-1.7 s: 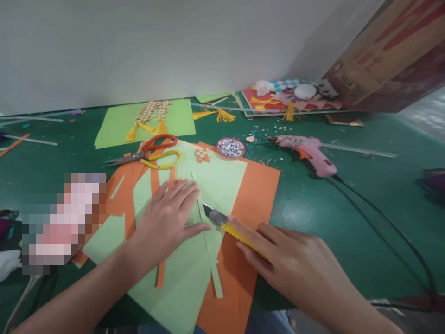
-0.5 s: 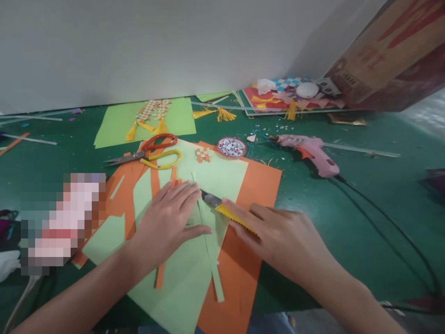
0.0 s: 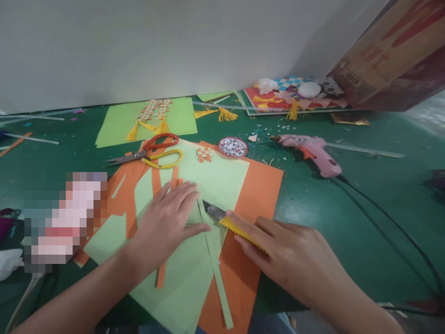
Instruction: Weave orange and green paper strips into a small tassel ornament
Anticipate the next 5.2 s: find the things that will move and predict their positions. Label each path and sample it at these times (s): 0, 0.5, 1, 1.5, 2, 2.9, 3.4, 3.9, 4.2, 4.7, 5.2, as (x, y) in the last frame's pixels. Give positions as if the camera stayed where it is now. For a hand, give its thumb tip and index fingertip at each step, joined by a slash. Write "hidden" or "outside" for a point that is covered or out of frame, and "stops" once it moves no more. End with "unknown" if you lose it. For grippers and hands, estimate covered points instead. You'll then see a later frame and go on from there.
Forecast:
yellow utility knife: (236, 228) (234, 218) (231, 209) (232, 197) (249, 206) stops
long green paper strip: (213, 254) (212, 255) (211, 255) (210, 255) (207, 262) (207, 262) (207, 262) (184, 204) (191, 220) (171, 182) (175, 183)
long orange paper strip: (161, 273) (161, 273) (161, 273) (161, 273) (161, 273) (163, 233) (170, 235) (201, 222) (247, 190) (231, 194) (205, 192)
left hand: (213, 228)/(201, 194) (212, 228)/(200, 193) (212, 228)/(202, 194) (211, 228)/(199, 195) (167, 185)/(176, 177) (103, 164)/(142, 164) (120, 169)/(146, 158) (178, 201)/(191, 202) (189, 216)/(201, 212) (189, 211)/(189, 217) (210, 227)/(195, 246)
right hand: (246, 230)/(229, 216) (237, 219)/(225, 205) (232, 210)/(223, 196) (233, 200)/(225, 185) (230, 255)/(220, 228) (163, 238)/(159, 234) (162, 256)/(172, 255) (204, 222)/(203, 237) (229, 190)/(229, 194) (225, 183)/(227, 172) (212, 190)/(209, 167)

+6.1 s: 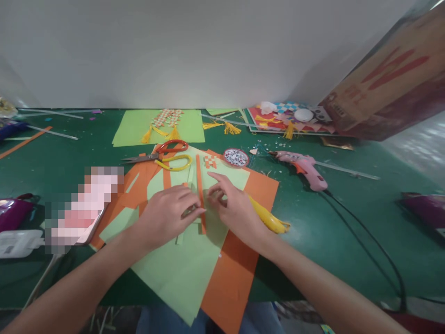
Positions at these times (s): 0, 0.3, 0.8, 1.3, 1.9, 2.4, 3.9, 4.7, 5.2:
yellow utility knife: (261, 212) (261, 212) (261, 212) (261, 212) (261, 212) (261, 212) (257, 232) (249, 245) (246, 249)
long orange paper strip: (201, 195) (201, 193) (201, 191) (203, 189) (207, 193) (211, 182) (207, 186) stops
left hand: (207, 209)/(195, 212) (207, 215)/(203, 217) (197, 205)/(199, 207) (198, 206)/(196, 210) (207, 216)/(209, 212) (209, 217)/(215, 206) (213, 211)/(209, 213) (214, 212)/(211, 217) (215, 212)/(212, 217)
right hand: (212, 198)/(205, 178) (226, 190)/(218, 181) (203, 232)/(203, 224) (217, 223)/(207, 222) (217, 217)/(210, 221) (219, 214)/(214, 217) (269, 236)/(247, 226) (259, 256)/(236, 240) (252, 261)/(234, 244)

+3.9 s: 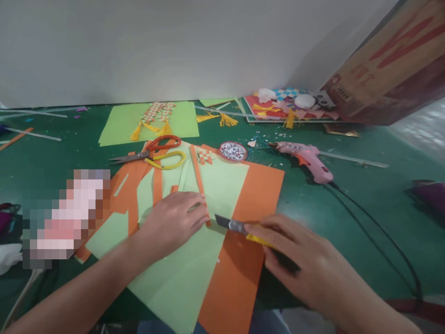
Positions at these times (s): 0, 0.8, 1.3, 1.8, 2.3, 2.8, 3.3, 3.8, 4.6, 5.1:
yellow utility knife: (256, 237) (247, 253) (244, 259) (241, 261) (240, 259) (242, 262) (241, 260) (242, 252) (244, 259) (245, 259)
left hand: (206, 214)/(203, 216) (208, 216)/(205, 220) (209, 215)/(206, 220) (209, 215)/(206, 219) (207, 217)/(207, 220) (203, 221)/(206, 221) (202, 222)/(203, 225) (203, 223)/(204, 225) (208, 223)/(210, 220) (213, 227)/(206, 217)
right hand: (270, 239)/(245, 229) (259, 265)/(234, 246) (251, 272)/(231, 250) (248, 267)/(228, 245) (251, 266)/(230, 244) (257, 268)/(230, 246) (254, 265)/(231, 244) (252, 259)/(231, 238) (255, 270)/(231, 248) (253, 270)/(231, 247)

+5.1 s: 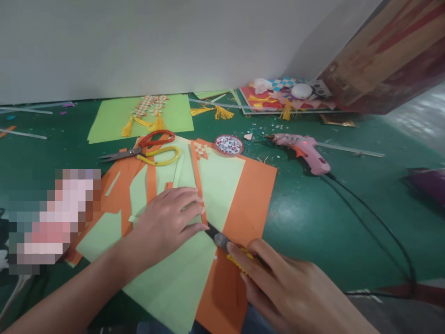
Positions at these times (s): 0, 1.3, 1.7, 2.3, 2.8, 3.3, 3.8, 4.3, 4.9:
yellow utility knife: (241, 257) (248, 242) (246, 240) (247, 244) (246, 249) (245, 241) (246, 239) (246, 245) (243, 233)
long orange paper strip: (199, 186) (199, 185) (199, 186) (200, 187) (200, 187) (200, 188) (201, 192) (202, 201) (202, 201)
left hand: (208, 224)/(201, 214) (209, 225)/(202, 215) (209, 226)/(202, 214) (209, 228)/(203, 220) (215, 236)/(205, 214) (214, 237)/(204, 208) (215, 240)/(207, 213) (213, 238)/(203, 202) (213, 236)/(203, 204)
right hand: (249, 268)/(227, 244) (254, 245)/(227, 232) (251, 239)/(226, 228) (249, 247)/(225, 234) (252, 252)/(225, 236) (249, 245)/(225, 233) (248, 241)/(223, 227) (250, 248)/(225, 236) (246, 233)/(222, 221)

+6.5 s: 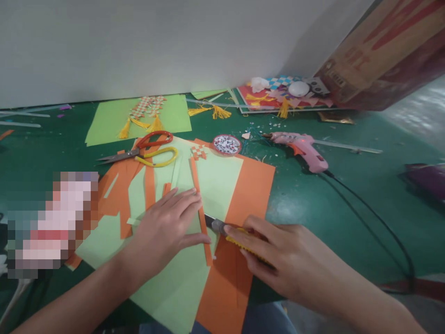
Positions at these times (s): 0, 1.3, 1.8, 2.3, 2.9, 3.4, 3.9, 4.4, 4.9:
yellow utility knife: (245, 241) (245, 244) (249, 240) (249, 238) (248, 230) (250, 224) (246, 228) (247, 228) (250, 223)
right hand: (250, 242)/(224, 231) (250, 245)/(222, 229) (258, 241)/(229, 229) (259, 242)/(230, 232) (256, 237)/(228, 228) (258, 229)/(229, 226) (252, 233)/(225, 226) (257, 233)/(229, 224) (258, 229)/(231, 223)

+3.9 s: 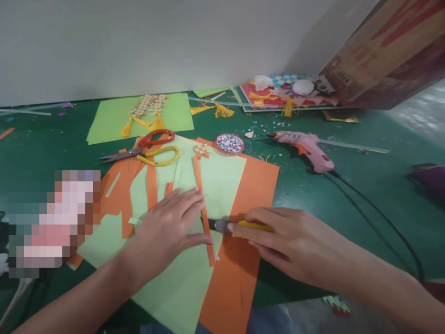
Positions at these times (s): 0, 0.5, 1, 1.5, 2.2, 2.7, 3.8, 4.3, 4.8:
yellow utility knife: (250, 229) (251, 229) (254, 224) (254, 223) (252, 225) (248, 223) (239, 235) (237, 228) (238, 227)
right hand: (256, 234)/(228, 227) (262, 234)/(232, 224) (263, 230)/(235, 224) (265, 229)/(235, 223) (260, 233)/(232, 226) (256, 230)/(224, 222) (244, 241)/(223, 225) (239, 232)/(219, 216) (238, 231)/(220, 213)

